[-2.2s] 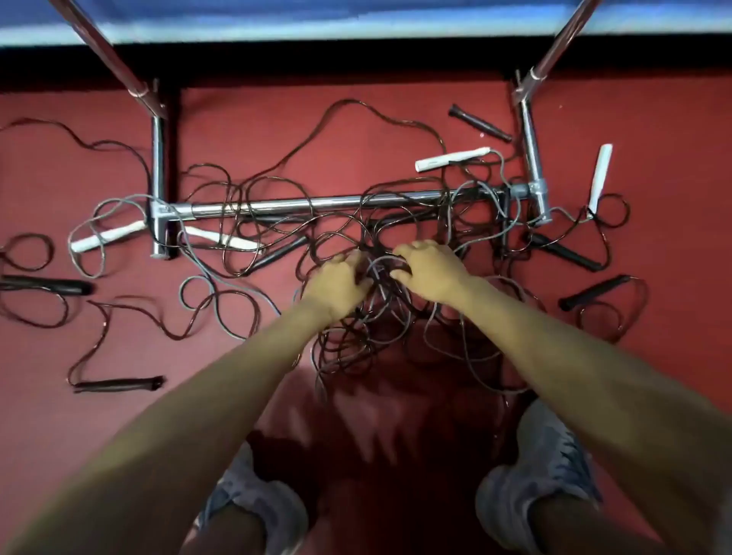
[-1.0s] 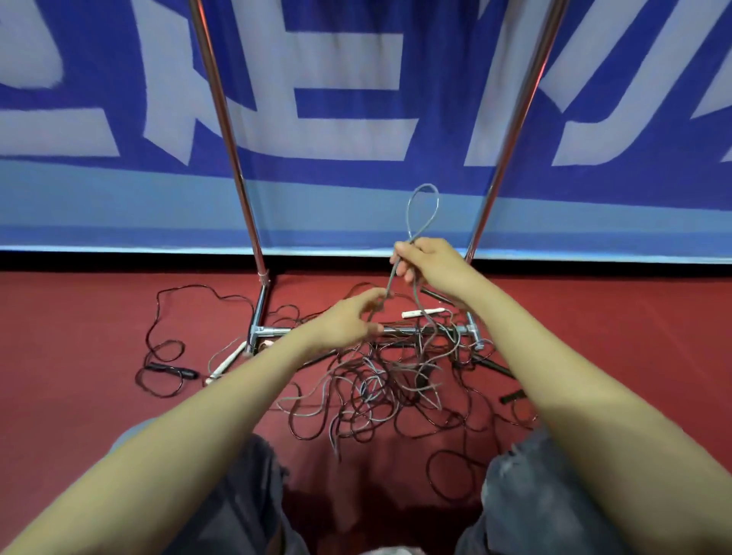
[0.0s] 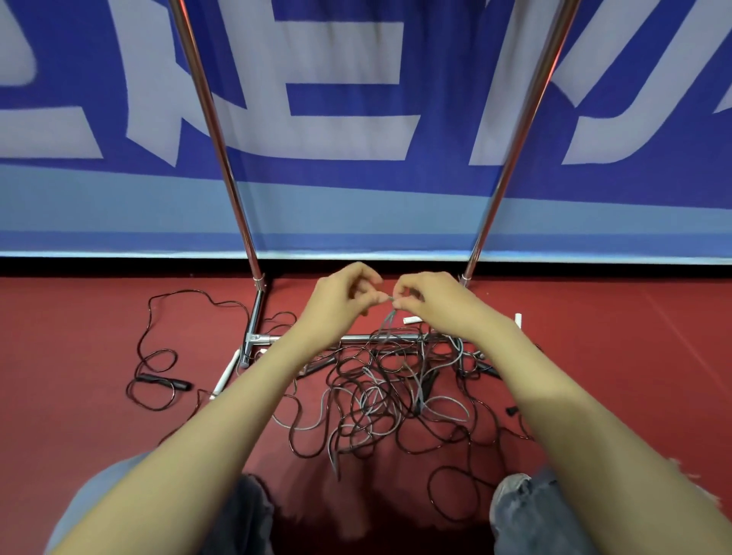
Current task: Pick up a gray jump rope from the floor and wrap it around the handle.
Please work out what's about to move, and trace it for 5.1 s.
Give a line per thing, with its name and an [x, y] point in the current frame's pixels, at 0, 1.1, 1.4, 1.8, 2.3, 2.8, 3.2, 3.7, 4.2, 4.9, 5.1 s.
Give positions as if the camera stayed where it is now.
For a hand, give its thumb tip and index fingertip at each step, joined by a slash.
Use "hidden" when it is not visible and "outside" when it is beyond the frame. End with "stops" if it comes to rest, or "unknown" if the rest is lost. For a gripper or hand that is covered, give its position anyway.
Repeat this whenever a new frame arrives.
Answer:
gray jump rope with white handles: [390, 309] [388, 276] [380, 260] [387, 277] [387, 273] [381, 273] [382, 291] [389, 310] [378, 270] [383, 267] [362, 259]
left hand: [386, 294]/[382, 285] [379, 308]/[376, 309] [340, 326]/[330, 319] [357, 277]/[362, 276] [347, 336]/[345, 330] [382, 284]/[376, 283] [351, 292]/[346, 295] [385, 286]/[386, 283] [357, 316]/[352, 324] [368, 265]/[372, 269] [317, 238]/[324, 241]
right hand: [390, 303]/[390, 302] [402, 265]/[396, 266] [428, 299]/[423, 248] [410, 299]/[415, 247] [420, 236]/[418, 238] [390, 266]/[384, 268] [435, 298]/[412, 240] [381, 299]/[380, 289] [407, 242]/[398, 242] [397, 290]/[393, 285] [432, 308]/[428, 319]

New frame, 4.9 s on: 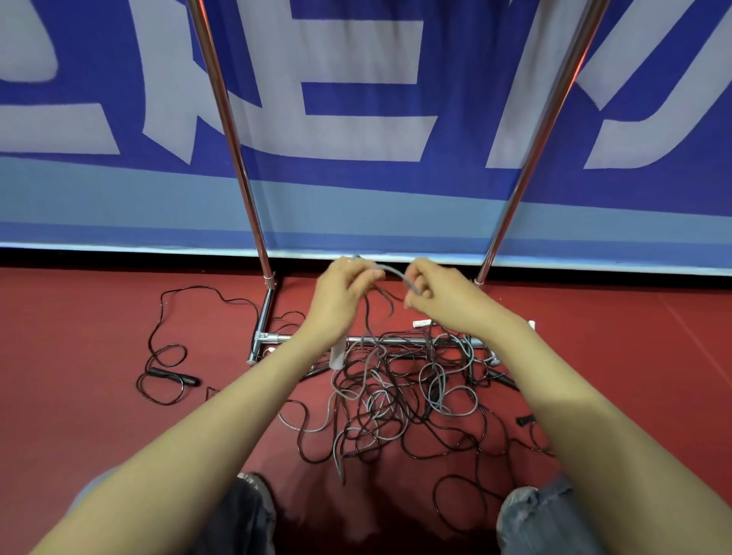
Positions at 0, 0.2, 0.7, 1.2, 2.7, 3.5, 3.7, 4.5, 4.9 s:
gray jump rope with white handles: [395, 272] [373, 263] [389, 282] [388, 288] [378, 253] [388, 244] [390, 284] [393, 282] [391, 248]
left hand: [380, 269]/[384, 274] [329, 241]/[335, 244] [385, 286]/[385, 286] [371, 308]/[365, 276] [346, 288]/[329, 254] [339, 258]/[330, 222] [389, 291]/[384, 260] [371, 290]/[363, 252] [345, 218]/[357, 215]
right hand: [409, 296]/[405, 291] [444, 315]/[440, 326] [395, 288]/[393, 291] [416, 290]/[413, 292] [429, 281]/[425, 290] [437, 292]/[438, 300] [412, 288]/[405, 282] [408, 282]/[413, 284] [432, 309]/[429, 310]

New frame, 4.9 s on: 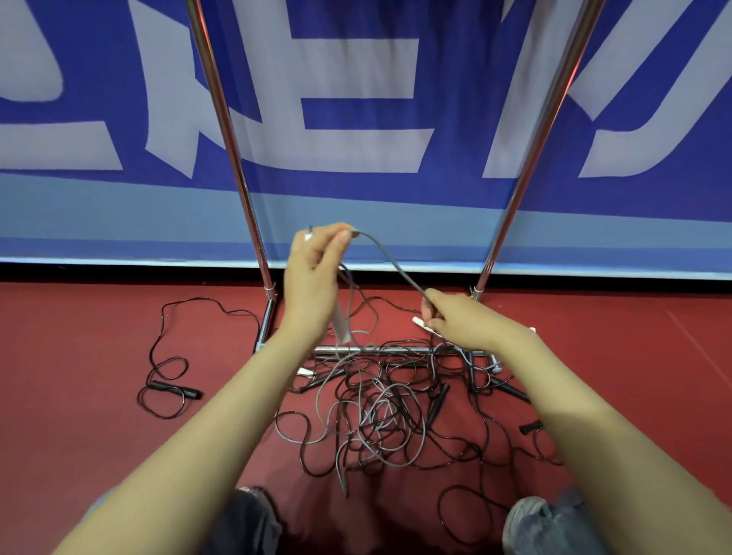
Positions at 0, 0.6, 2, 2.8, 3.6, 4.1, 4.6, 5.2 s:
gray jump rope with white handles: [391, 260] [397, 285] [396, 260] [404, 269] [373, 317] [399, 305] [415, 299] [415, 283]
left hand: [345, 231]/[357, 228] [386, 279]/[390, 280] [356, 232]/[364, 231] [371, 245]/[382, 253] [365, 279]/[369, 267] [363, 260]/[348, 261] [364, 283]/[337, 298] [377, 274]/[384, 278]
right hand: [432, 319]/[429, 320] [397, 289]/[402, 283] [429, 307]/[425, 308] [419, 312]/[429, 322] [404, 287]/[404, 285] [385, 301]/[378, 289] [444, 311]/[423, 299] [415, 304]/[398, 280]

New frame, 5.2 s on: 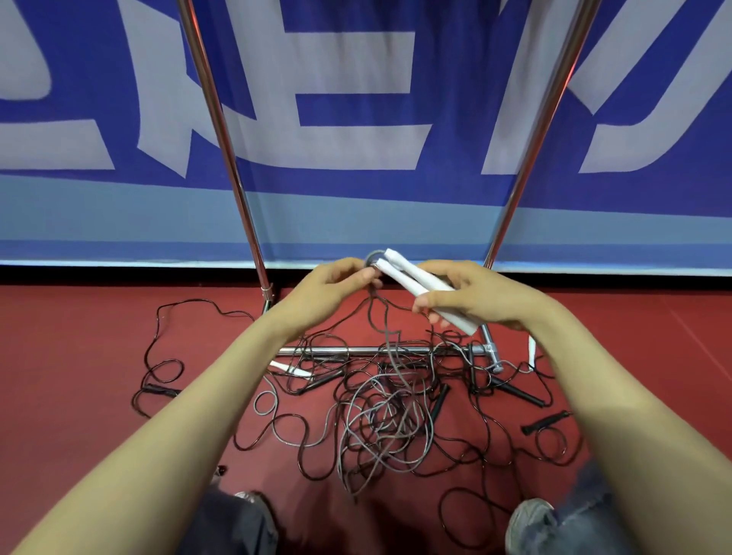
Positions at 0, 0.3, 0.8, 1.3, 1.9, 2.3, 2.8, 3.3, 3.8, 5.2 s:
gray jump rope with white handles: [414, 281] [407, 294] [414, 242] [413, 264] [405, 274] [397, 298] [395, 293] [398, 268] [413, 243] [378, 263]
left hand: [374, 272]/[382, 276] [359, 263]/[359, 270] [380, 278]/[386, 276] [350, 252]/[358, 261] [352, 251]/[358, 267] [363, 267]/[373, 270] [350, 263]/[365, 263] [370, 267]/[367, 269] [387, 268]/[393, 261] [358, 242]/[350, 243]
right hand: [414, 303]/[396, 278] [422, 316]/[401, 292] [434, 259]/[423, 234] [409, 287]/[411, 275] [401, 301]/[390, 266] [400, 322]/[381, 287] [405, 319]/[387, 289] [438, 277]/[411, 249] [405, 262]/[405, 246] [373, 295]/[389, 229]

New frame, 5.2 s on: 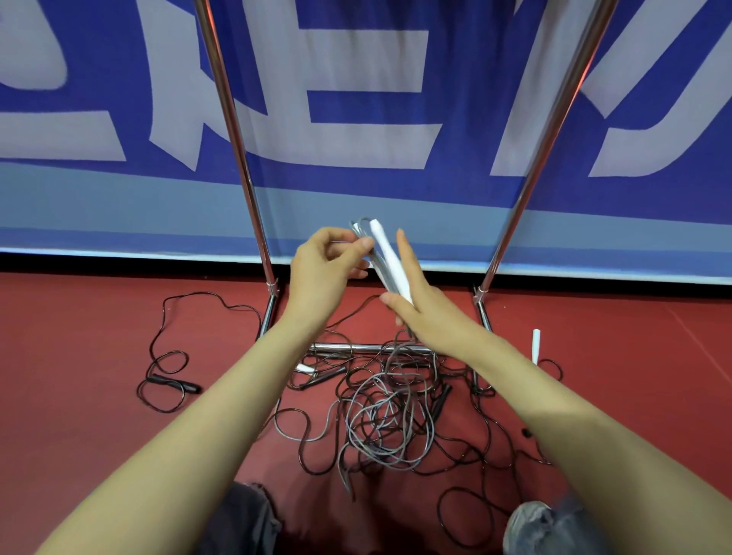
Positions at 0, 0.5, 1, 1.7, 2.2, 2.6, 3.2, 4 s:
gray jump rope with white handles: [387, 261] [383, 269] [395, 254] [388, 273] [377, 249] [417, 222] [353, 338] [411, 268]
left hand: [367, 239]/[359, 239] [346, 240]/[329, 226] [381, 259]/[374, 246] [388, 263]/[372, 243] [375, 241]/[348, 223] [408, 269]/[415, 290] [347, 297]/[349, 288] [415, 296]/[411, 283]
right hand: [380, 292]/[398, 227] [384, 310]/[390, 236] [385, 294]/[405, 231] [371, 315]/[384, 248] [381, 287]/[393, 233] [406, 245]/[408, 221] [383, 361]/[390, 347] [421, 293]/[413, 261]

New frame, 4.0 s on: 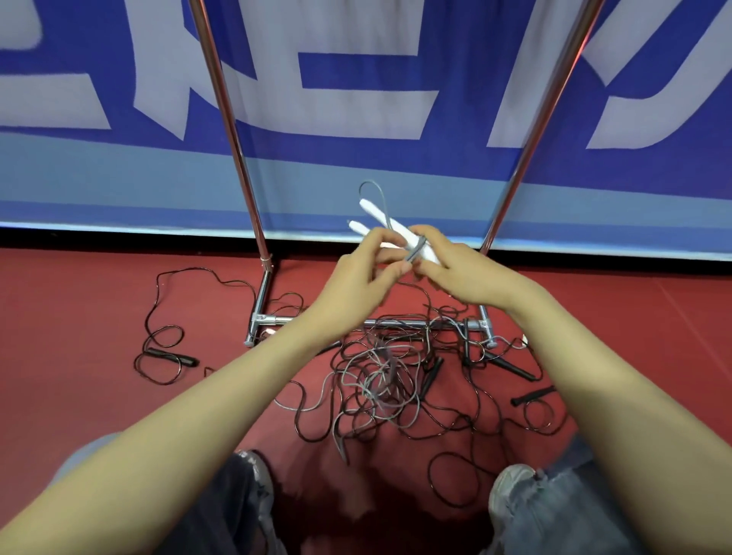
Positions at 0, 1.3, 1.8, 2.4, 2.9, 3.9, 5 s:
gray jump rope with white handles: [403, 236] [373, 344] [398, 265] [406, 216] [399, 222] [406, 228] [393, 299]
left hand: [406, 263]/[403, 250] [369, 316]/[373, 293] [388, 280]/[377, 266] [384, 244]/[367, 234] [386, 238]/[376, 225] [364, 248]/[371, 240] [382, 277]/[384, 263]
right hand: [412, 261]/[405, 230] [400, 358]/[395, 342] [417, 274]/[400, 243] [407, 232]/[408, 201] [403, 240]/[401, 202] [415, 245]/[428, 226] [396, 312]/[386, 270]

